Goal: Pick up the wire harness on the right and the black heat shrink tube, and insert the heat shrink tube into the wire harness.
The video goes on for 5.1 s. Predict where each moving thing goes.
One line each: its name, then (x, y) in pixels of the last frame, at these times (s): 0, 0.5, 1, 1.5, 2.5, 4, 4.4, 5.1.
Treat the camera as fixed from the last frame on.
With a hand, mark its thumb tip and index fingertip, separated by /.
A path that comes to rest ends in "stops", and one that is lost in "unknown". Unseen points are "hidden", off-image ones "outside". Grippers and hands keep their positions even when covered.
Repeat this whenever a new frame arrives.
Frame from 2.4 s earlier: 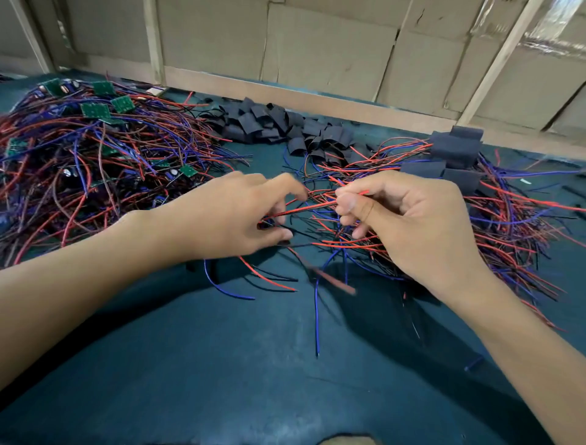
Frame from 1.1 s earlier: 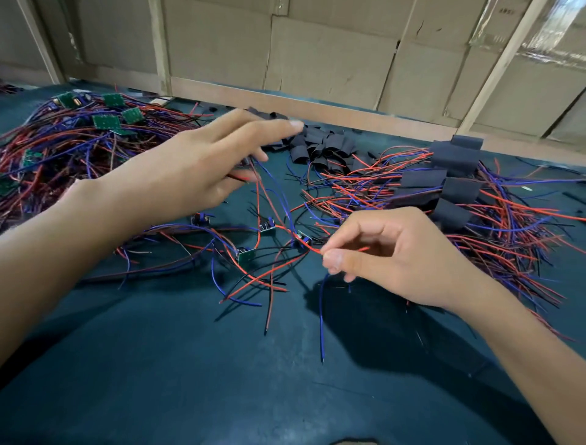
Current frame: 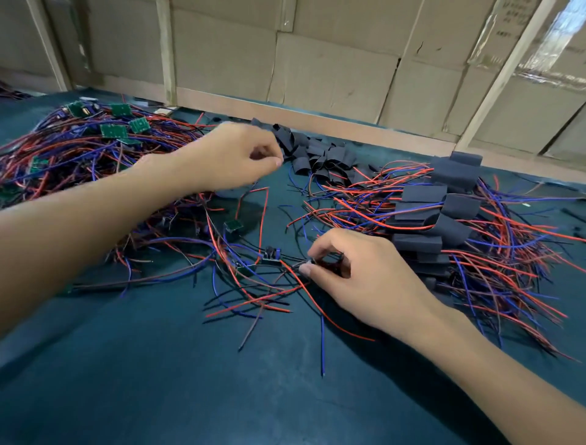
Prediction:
wire harness with small circuit board: (328, 261) (356, 251) (380, 199) (391, 192) (430, 175) hidden (454, 179) (418, 192)
black heat shrink tube: hidden hidden hidden (284, 144) (271, 228) (291, 217) (302, 219) (296, 216)
left hand: (276, 161)/(279, 163) (244, 156)/(252, 142) (253, 161)/(246, 150) (273, 154)/(289, 134) (285, 248)/(279, 235) (305, 232)/(296, 213) (308, 232)/(306, 212) (311, 232)/(301, 209)
right hand: (302, 266)/(313, 257) (337, 252)/(325, 226) (370, 202)/(399, 154) (397, 191)/(389, 185) (407, 182)/(425, 160) unknown

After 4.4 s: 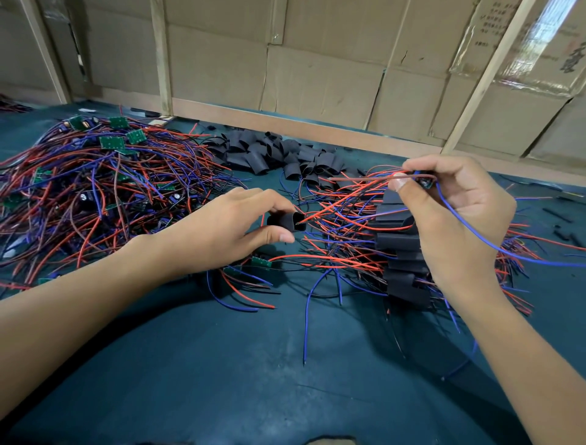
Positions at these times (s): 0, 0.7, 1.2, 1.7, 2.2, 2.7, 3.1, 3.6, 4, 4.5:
wire harness with small circuit board: (423, 182) (390, 194) (332, 210) (324, 214) (322, 217) (321, 224) (319, 216) (320, 223) (472, 104) (434, 176)
black heat shrink tube: (287, 221) (281, 218) (292, 209) (296, 214) (299, 219) (301, 223) (298, 210) (310, 218) (477, 100) (432, 175)
left hand: (292, 233)/(291, 214) (294, 233)/(286, 212) (302, 221)/(286, 195) (305, 228)/(293, 196) (306, 230)/(296, 199) (312, 234)/(300, 205) (303, 222)/(298, 187) (314, 228)/(309, 191) (301, 224)/(294, 172) (263, 268)/(267, 255)
right hand: (398, 179)/(404, 167) (360, 199)/(370, 183) (333, 203)/(324, 193) (336, 223)/(337, 202) (329, 226)/(333, 205) (327, 230)/(330, 219) (343, 214)/(329, 203) (327, 223)/(312, 227) (472, 128)/(457, 116) (461, 182)/(442, 155)

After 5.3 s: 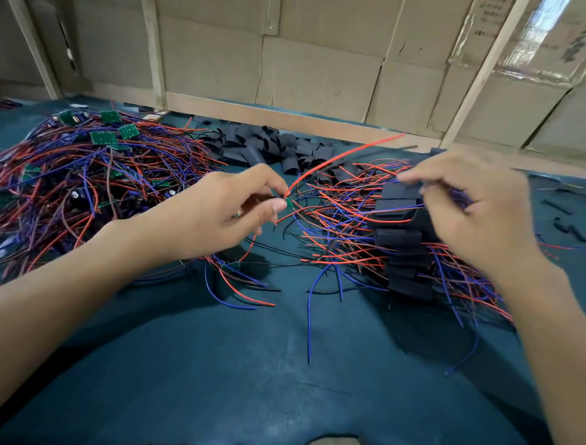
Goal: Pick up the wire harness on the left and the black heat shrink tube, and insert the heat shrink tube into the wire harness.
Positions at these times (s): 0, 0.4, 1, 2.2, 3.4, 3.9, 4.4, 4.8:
wire harness with small circuit board: (284, 206) (312, 224) (367, 202) (399, 183) (441, 188) (460, 175) (476, 218) (450, 225)
black heat shrink tube: hidden hidden hidden (273, 168) (280, 211) (282, 233) (297, 220) (303, 230)
left hand: (280, 202)/(283, 195) (310, 232)/(313, 208) (267, 163)/(269, 154) (279, 190)/(262, 176) (294, 214)/(316, 202) (322, 195)/(312, 225) (346, 253)/(320, 203) (346, 244)/(319, 227)
right hand: (433, 186)/(403, 177) (318, 246)/(314, 205) (351, 203)/(337, 194) (367, 189)/(358, 168) (383, 192)/(368, 192) (365, 193)/(351, 181) (351, 200)/(341, 201) (326, 221)/(321, 227)

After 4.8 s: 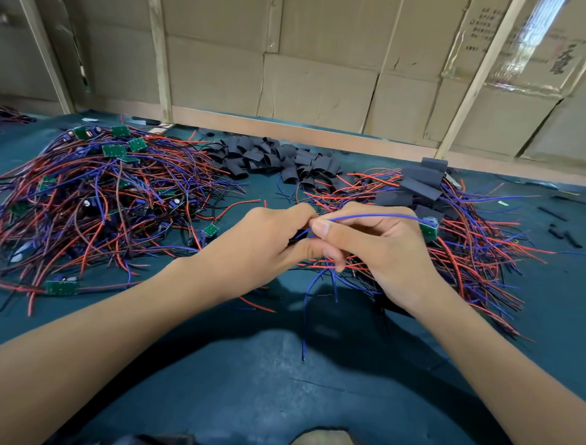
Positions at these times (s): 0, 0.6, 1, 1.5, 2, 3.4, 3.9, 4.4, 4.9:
wire harness with small circuit board: (428, 229) (428, 220) (413, 220) (391, 207) (402, 183) (305, 223) (303, 231) (307, 237) (403, 152)
black heat shrink tube: (299, 236) (299, 235) (289, 225) (277, 213) (265, 202) (300, 225) (335, 199) (369, 174) (401, 151)
left hand: (338, 248)/(314, 233) (346, 252)/(341, 192) (311, 235)/(335, 203) (301, 200)/(319, 183) (293, 184)/(301, 167) (298, 227)/(332, 146) (285, 230)/(332, 151) (282, 242)/(325, 182) (269, 183)/(264, 159)
right hand: (320, 227)/(315, 232) (321, 223)/(322, 231) (313, 232)/(314, 240) (371, 179)/(338, 183) (397, 184)/(391, 172) (303, 240)/(308, 224) unknown

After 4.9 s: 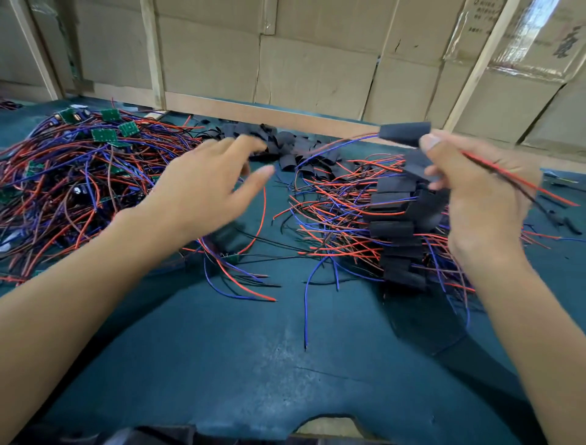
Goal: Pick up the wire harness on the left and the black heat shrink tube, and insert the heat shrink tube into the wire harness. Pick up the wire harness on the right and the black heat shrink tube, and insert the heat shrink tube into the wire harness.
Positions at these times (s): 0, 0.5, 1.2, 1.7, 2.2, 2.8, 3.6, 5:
wire harness with small circuit board: (407, 135) (429, 156) (410, 155) (411, 156) (432, 155) stops
black heat shrink tube: (405, 133) (427, 155) (407, 155) (409, 156) (432, 155) stops
wire harness with small circuit board: (229, 258) (229, 258) (229, 258) (229, 258) (229, 258) (229, 258) (266, 232) (285, 214)
left hand: (269, 168)/(262, 143) (253, 206)/(246, 190) (268, 201)/(265, 181) (273, 203)/(271, 181) (272, 204)/(271, 178) (273, 218)/(262, 199) (264, 203)/(275, 185) (274, 214)/(277, 144)
right hand: (433, 134)/(432, 133) (445, 158)/(455, 154) (470, 149)/(474, 149) (496, 164)/(497, 162) (515, 134)/outside (362, 190)/(356, 186) (267, 233)/(278, 226) (300, 201)/(296, 191)

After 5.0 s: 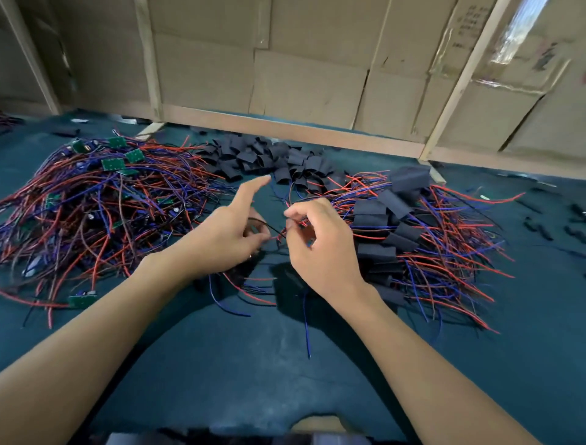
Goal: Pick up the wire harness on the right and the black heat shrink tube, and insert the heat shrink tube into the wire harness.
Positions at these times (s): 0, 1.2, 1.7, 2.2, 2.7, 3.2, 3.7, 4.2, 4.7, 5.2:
wire harness with small circuit board: (280, 233) (326, 200) (318, 211) (300, 223) (321, 207) (341, 205) (344, 217) (316, 195) (321, 197) (323, 203)
black heat shrink tube: hidden hidden hidden hidden (263, 214) (278, 229) (260, 206) (242, 187) (252, 197) (259, 202)
left hand: (271, 234)/(272, 172) (251, 180)/(238, 178) (241, 173)/(233, 170) (250, 187)/(248, 177) (261, 232)/(269, 184) (273, 239)/(282, 209) (257, 210)/(258, 204) (245, 192)/(236, 183) (249, 207)/(250, 185) (255, 216)/(257, 189)
right hand: (294, 223)/(290, 215) (311, 220)/(301, 224) (294, 211)/(277, 222) (255, 229)/(247, 238) (279, 220)/(274, 223) (305, 207)/(304, 213) (272, 220)/(291, 196) (312, 193)/(281, 214) (318, 199)/(303, 202) (320, 194)/(305, 204)

